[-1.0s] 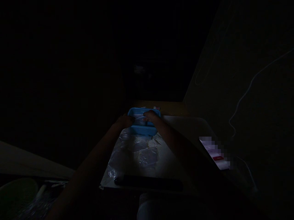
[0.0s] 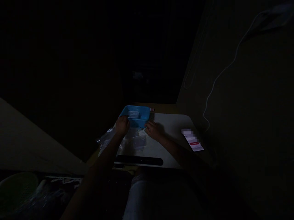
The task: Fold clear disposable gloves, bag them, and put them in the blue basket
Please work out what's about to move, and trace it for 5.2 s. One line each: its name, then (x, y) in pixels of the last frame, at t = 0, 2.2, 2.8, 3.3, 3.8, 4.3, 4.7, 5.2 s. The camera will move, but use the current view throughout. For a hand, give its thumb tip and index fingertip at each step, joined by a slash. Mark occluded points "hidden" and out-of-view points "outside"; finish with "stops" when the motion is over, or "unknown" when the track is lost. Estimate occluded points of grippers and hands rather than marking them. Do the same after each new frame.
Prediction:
left hand: (128, 121)/(129, 117) (165, 141)/(163, 135) (160, 138)/(162, 138) unknown

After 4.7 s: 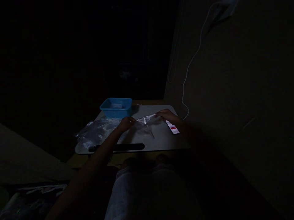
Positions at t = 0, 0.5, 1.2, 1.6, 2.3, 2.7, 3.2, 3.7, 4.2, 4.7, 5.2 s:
clear disposable glove: (146, 124) (149, 117) (147, 128) (148, 129) (146, 130) (147, 133) (147, 131) (146, 131) (146, 130) (150, 130) (150, 131)
left hand: (136, 122)/(135, 123) (137, 114)/(136, 116) (136, 130)/(139, 131) (140, 131)/(140, 129) (136, 126)/(138, 129) (139, 135)/(140, 127) (141, 133)/(138, 127) (140, 133)/(142, 128) (141, 132)/(140, 126) (147, 126)/(148, 125) (148, 127)/(148, 122)
right hand: (156, 114)/(156, 116) (157, 106)/(156, 108) (160, 139)/(157, 139) (161, 142)/(159, 143) (149, 139)/(148, 143) (152, 134)/(149, 137) (153, 134)/(152, 127) (152, 131)/(149, 130) (151, 124)/(148, 121) stops

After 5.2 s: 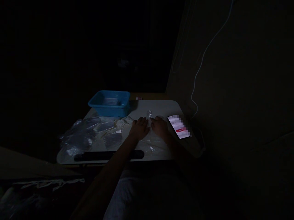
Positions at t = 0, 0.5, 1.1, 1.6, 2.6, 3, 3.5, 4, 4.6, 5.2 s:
left hand: (149, 127)/(148, 121) (149, 128)/(149, 121) (149, 128)/(149, 120) (147, 123)/(148, 118) (143, 132)/(142, 123) (139, 129)/(138, 130) (142, 132)/(142, 124) (141, 130)/(139, 123) (139, 127)/(139, 123) (159, 159)/(160, 144)
right hand: (152, 123)/(150, 118) (149, 123)/(147, 119) (148, 118)/(145, 116) (155, 115)/(152, 110) (160, 131)/(156, 130) (161, 130)/(156, 127) (161, 131)/(156, 128) (160, 133)/(156, 132) (163, 130)/(158, 128) (173, 129)/(170, 127)

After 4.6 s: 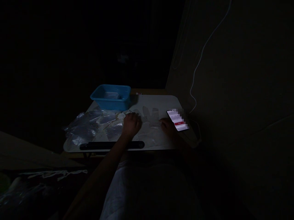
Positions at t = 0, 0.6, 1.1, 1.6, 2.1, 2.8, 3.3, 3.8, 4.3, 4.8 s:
clear disposable glove: (150, 123) (149, 123) (165, 127) (154, 126) (147, 125) (150, 123) stops
left hand: (139, 121)/(139, 116) (158, 150)/(159, 136) (162, 118)/(165, 120) unknown
right hand: (163, 124)/(158, 122) (172, 123)/(168, 121) (185, 123)/(180, 122) (174, 122)/(169, 119) (160, 127)/(156, 122) (158, 122)/(154, 118) (155, 120)/(154, 121) (155, 121)/(154, 122) (153, 122)/(151, 123) (153, 123)/(150, 124)

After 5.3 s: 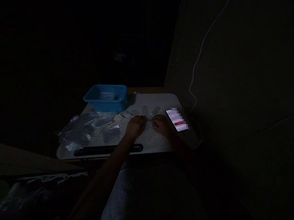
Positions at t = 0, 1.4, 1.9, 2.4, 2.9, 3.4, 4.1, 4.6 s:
left hand: (144, 123)/(146, 119) (147, 125)/(149, 119) (147, 126)/(148, 120) stops
right hand: (153, 123)/(151, 124) (157, 122)/(152, 116) (157, 123)/(151, 121) (157, 123)/(151, 122) (157, 121)/(153, 116) (158, 120)/(154, 114) stops

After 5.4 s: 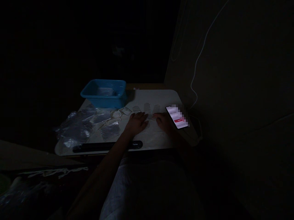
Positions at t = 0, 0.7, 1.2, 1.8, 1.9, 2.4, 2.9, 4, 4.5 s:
clear disposable glove: (151, 121) (151, 121) (151, 121) (152, 121) (152, 121) (152, 121) (149, 123) (153, 130) (154, 131)
left hand: (147, 122)/(148, 115) (147, 121)/(148, 115) (147, 122)/(148, 117) (147, 123)/(148, 116) (147, 122)/(148, 116) (146, 122)/(148, 116) (139, 129)/(144, 122) (146, 145)/(146, 135) (145, 144)/(147, 126)
right hand: (158, 119)/(151, 117) (162, 116)/(157, 110) (161, 114)/(159, 109) (167, 123)/(164, 117) (168, 123)/(165, 118) (167, 123)/(164, 117) (162, 134)/(157, 129) (165, 136)/(161, 136) (164, 136)/(162, 137)

